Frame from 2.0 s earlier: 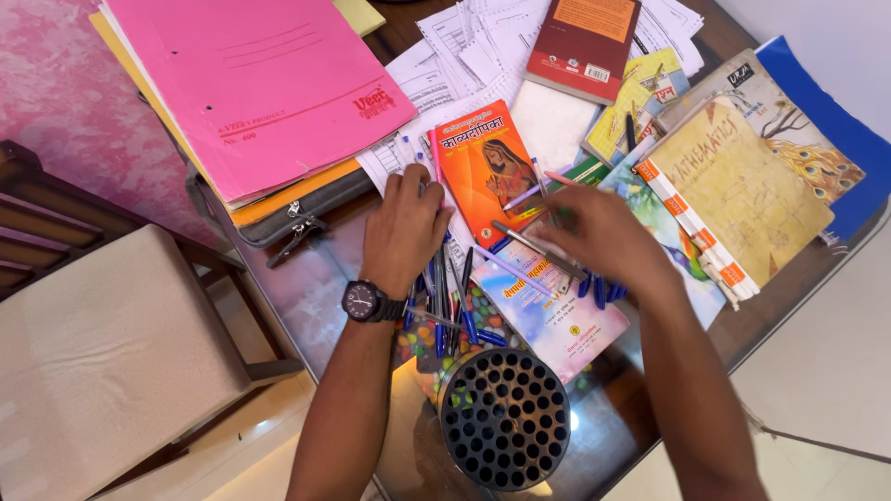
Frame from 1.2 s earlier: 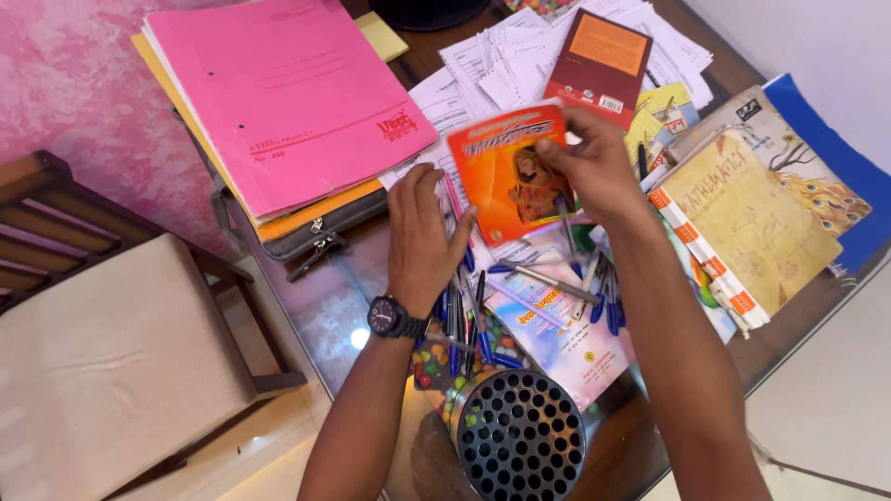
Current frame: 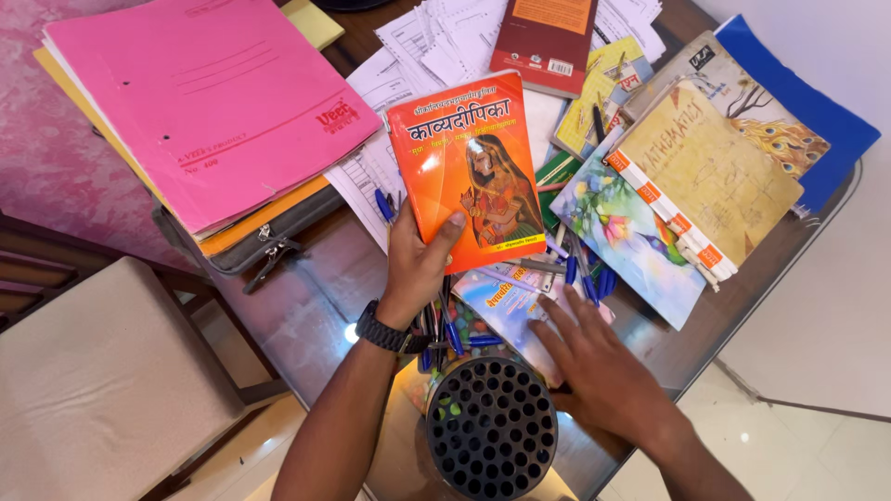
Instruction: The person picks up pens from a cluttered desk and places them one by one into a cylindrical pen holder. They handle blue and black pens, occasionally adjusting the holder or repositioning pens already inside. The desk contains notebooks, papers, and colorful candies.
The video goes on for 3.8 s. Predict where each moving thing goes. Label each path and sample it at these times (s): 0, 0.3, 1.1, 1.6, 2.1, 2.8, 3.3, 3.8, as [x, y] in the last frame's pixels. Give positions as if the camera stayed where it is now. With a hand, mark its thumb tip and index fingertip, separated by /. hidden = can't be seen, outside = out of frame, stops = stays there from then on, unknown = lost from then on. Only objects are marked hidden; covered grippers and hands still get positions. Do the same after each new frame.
orange book with a woman on the cover: [466, 173] [461, 173] [403, 153] [447, 167] [469, 183] [457, 181] [501, 200] [509, 193]
pastel pink and blue book: [529, 312] [532, 305] [587, 169] [594, 169] [593, 171] [545, 184] [694, 45] [655, 41]
left hand: [457, 216]/[448, 188] [455, 213]/[444, 184] [404, 192]/[390, 172] [426, 203]/[424, 179] [439, 215]/[439, 187] [425, 214]/[424, 191] [454, 226]/[458, 197] [466, 224]/[462, 190]
right hand: [546, 394]/[532, 321] [566, 362]/[537, 305] [645, 219]/[637, 167] [647, 216]/[642, 177] [646, 215]/[639, 179] [567, 227]/[589, 184] [722, 72]/[719, 55] [577, 147]/[557, 137]

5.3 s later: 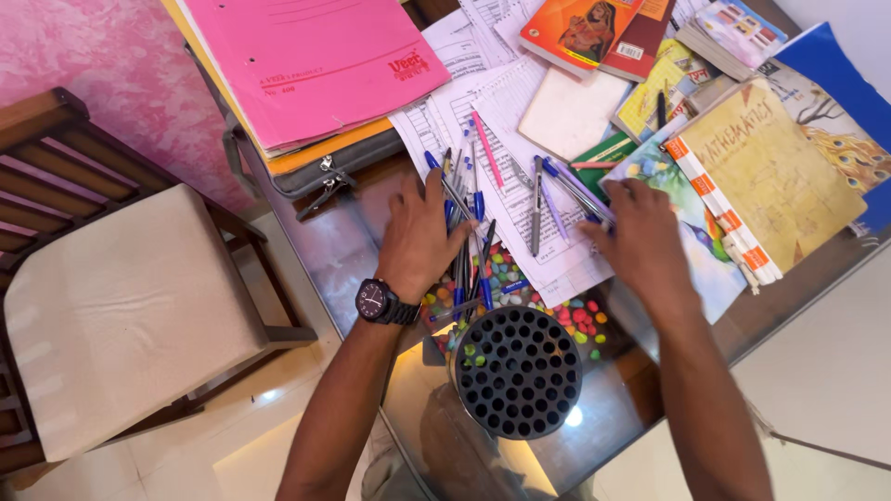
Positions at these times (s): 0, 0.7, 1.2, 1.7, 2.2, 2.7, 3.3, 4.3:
blue-capped ballpoint pen: hidden hidden [581, 155] [592, 177] [596, 283] [553, 320] stops
blue-capped ballpoint pen: hidden hidden hidden [479, 184] [522, 208] [533, 220] [540, 223] [694, 305]
gold patterned pen: hidden [522, 154] [541, 178] [508, 226] [496, 292] stops
left hand: [474, 226]/[437, 167] [512, 181]/[512, 156] [531, 202]/[539, 173] [463, 179]/[457, 170] [513, 210]/[494, 191] [545, 226]/[537, 193] [541, 225]/[532, 202] [546, 250]/[567, 221]
right hand: [575, 226]/[605, 179] [528, 232]/[543, 190] [584, 205]/[592, 168] [603, 190]/[610, 175] [577, 319]/[654, 260] [554, 332]/[569, 310] [594, 270]/[604, 227] [738, 301]/[752, 284]

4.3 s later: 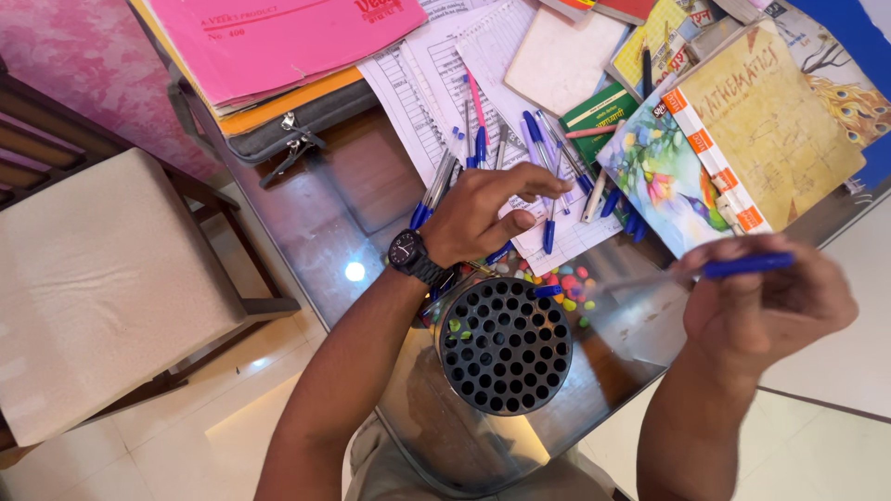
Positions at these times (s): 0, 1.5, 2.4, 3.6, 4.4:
blue-capped ballpoint pen: [696, 273] [560, 302] [586, 306] stops
blue-capped ballpoint pen: hidden hidden [476, 149] [514, 156] [551, 254]
blue-capped ballpoint pen: hidden hidden hidden [639, 192] [759, 278]
left hand: [538, 217]/[559, 184] [554, 210]/[549, 187] [483, 173]/[467, 144] [527, 168]/[539, 153] [551, 279]/[575, 281]
right hand: [743, 268]/[759, 249] [569, 299]/[576, 277] [517, 228]/[513, 195] [636, 164]/[639, 147] [697, 284]/outside

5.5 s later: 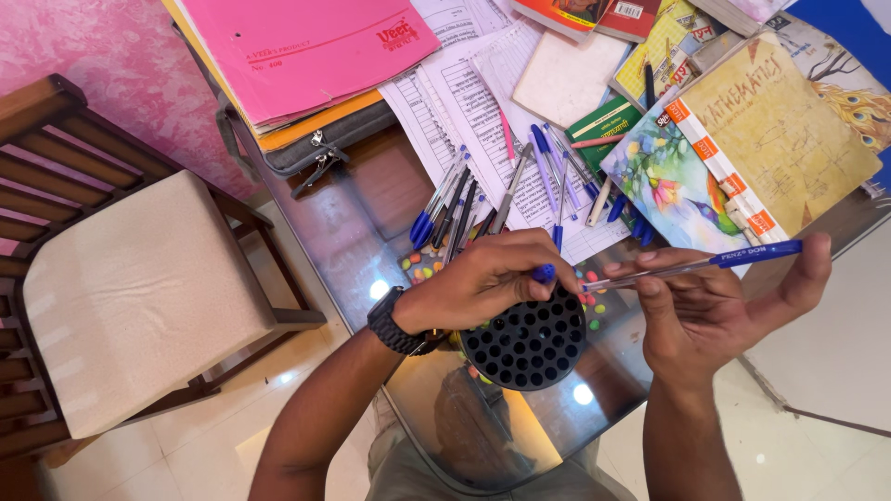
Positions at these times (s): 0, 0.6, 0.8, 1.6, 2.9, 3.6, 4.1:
blue-capped ballpoint pen: [543, 274] [547, 261] [526, 255] [538, 254] [523, 263] stops
blue-capped ballpoint pen: [693, 266] [695, 269] [701, 269] [702, 274] [600, 263] [570, 276] [570, 279]
left hand: [551, 297]/[570, 285] [558, 285]/[574, 272] [554, 278]/[570, 255] [555, 276]/[580, 217] [528, 145]/[531, 123] [520, 175]/[520, 156] [503, 159]/[504, 147]
right hand: [644, 276]/[802, 255] [653, 272]/[809, 257] [654, 275]/[811, 260] [659, 279]/[811, 261] [578, 280]/[645, 239] [570, 283]/[590, 268] [570, 292]/[595, 275]

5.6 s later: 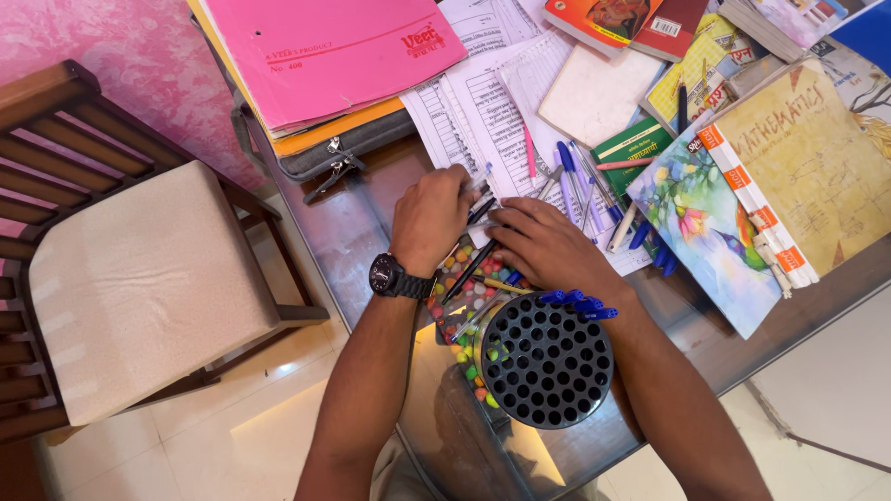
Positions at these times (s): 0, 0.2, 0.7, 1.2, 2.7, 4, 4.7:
blue-capped ballpoint pen: [487, 225] [492, 219] [573, 190] [570, 179] [719, 312] [614, 329] [616, 327]
blue-capped ballpoint pen: hidden [475, 150] [489, 165] [504, 176] [563, 236] [557, 236] [550, 231]
blue-capped ballpoint pen: hidden hidden [481, 171] hidden [556, 240] hidden [537, 230]
left hand: [475, 192]/[463, 189] [469, 169]/[462, 162] [499, 171]/[498, 156] [528, 195]/[523, 173] [556, 240]/[564, 214] [565, 243]/[566, 215] [553, 232]/[555, 220]
right hand: [501, 259]/[492, 232] [507, 254]/[501, 228] [620, 208]/[642, 196] [614, 206]/[623, 202] [743, 323]/[837, 308] [602, 333]/[635, 326] [667, 334]/[695, 287]

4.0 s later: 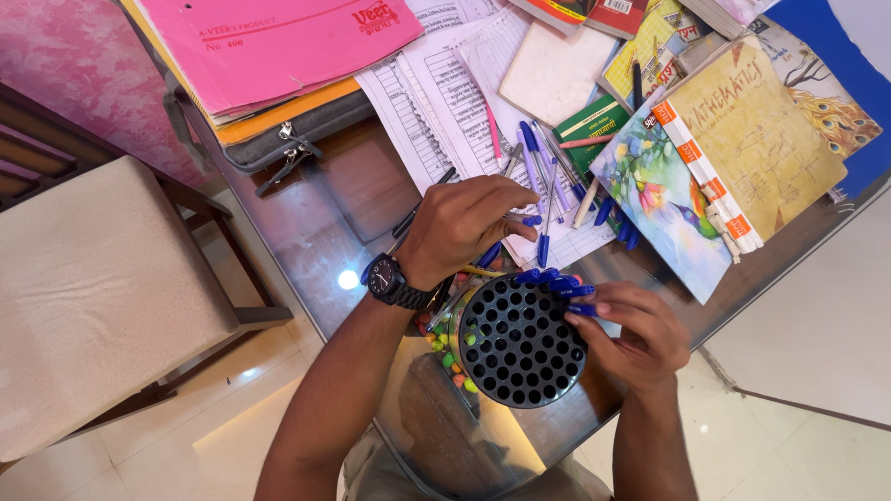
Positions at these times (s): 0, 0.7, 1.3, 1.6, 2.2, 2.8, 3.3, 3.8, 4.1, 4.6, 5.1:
blue-capped ballpoint pen: [523, 218] [517, 213] [546, 202] [552, 198] [752, 269] [653, 322] [617, 324] [593, 328] stops
blue-capped ballpoint pen: hidden [504, 213] [499, 253] [525, 227] [475, 220] [474, 217] [476, 217] [473, 219] [472, 219] [470, 216] [501, 133]
left hand: [532, 225]/[532, 197] [520, 214]/[521, 202] [525, 257]/[548, 249] [538, 249]/[566, 250] [511, 210]/[541, 183] [520, 211]/[538, 185] [522, 208]/[539, 185] [519, 205]/[536, 183] [517, 205]/[534, 183] [518, 202]/[537, 180] [529, 211]/[569, 193]
right hand: [570, 312]/[602, 304] [635, 310]/[659, 262] [560, 172]/[551, 160] [565, 175]/[555, 157] [795, 260]/[863, 246] [682, 331]/[762, 331] [616, 328]/[663, 317] [583, 325]/[613, 325] [583, 326]/[613, 325] [640, 353]/[655, 304] [544, 187]/[531, 160]

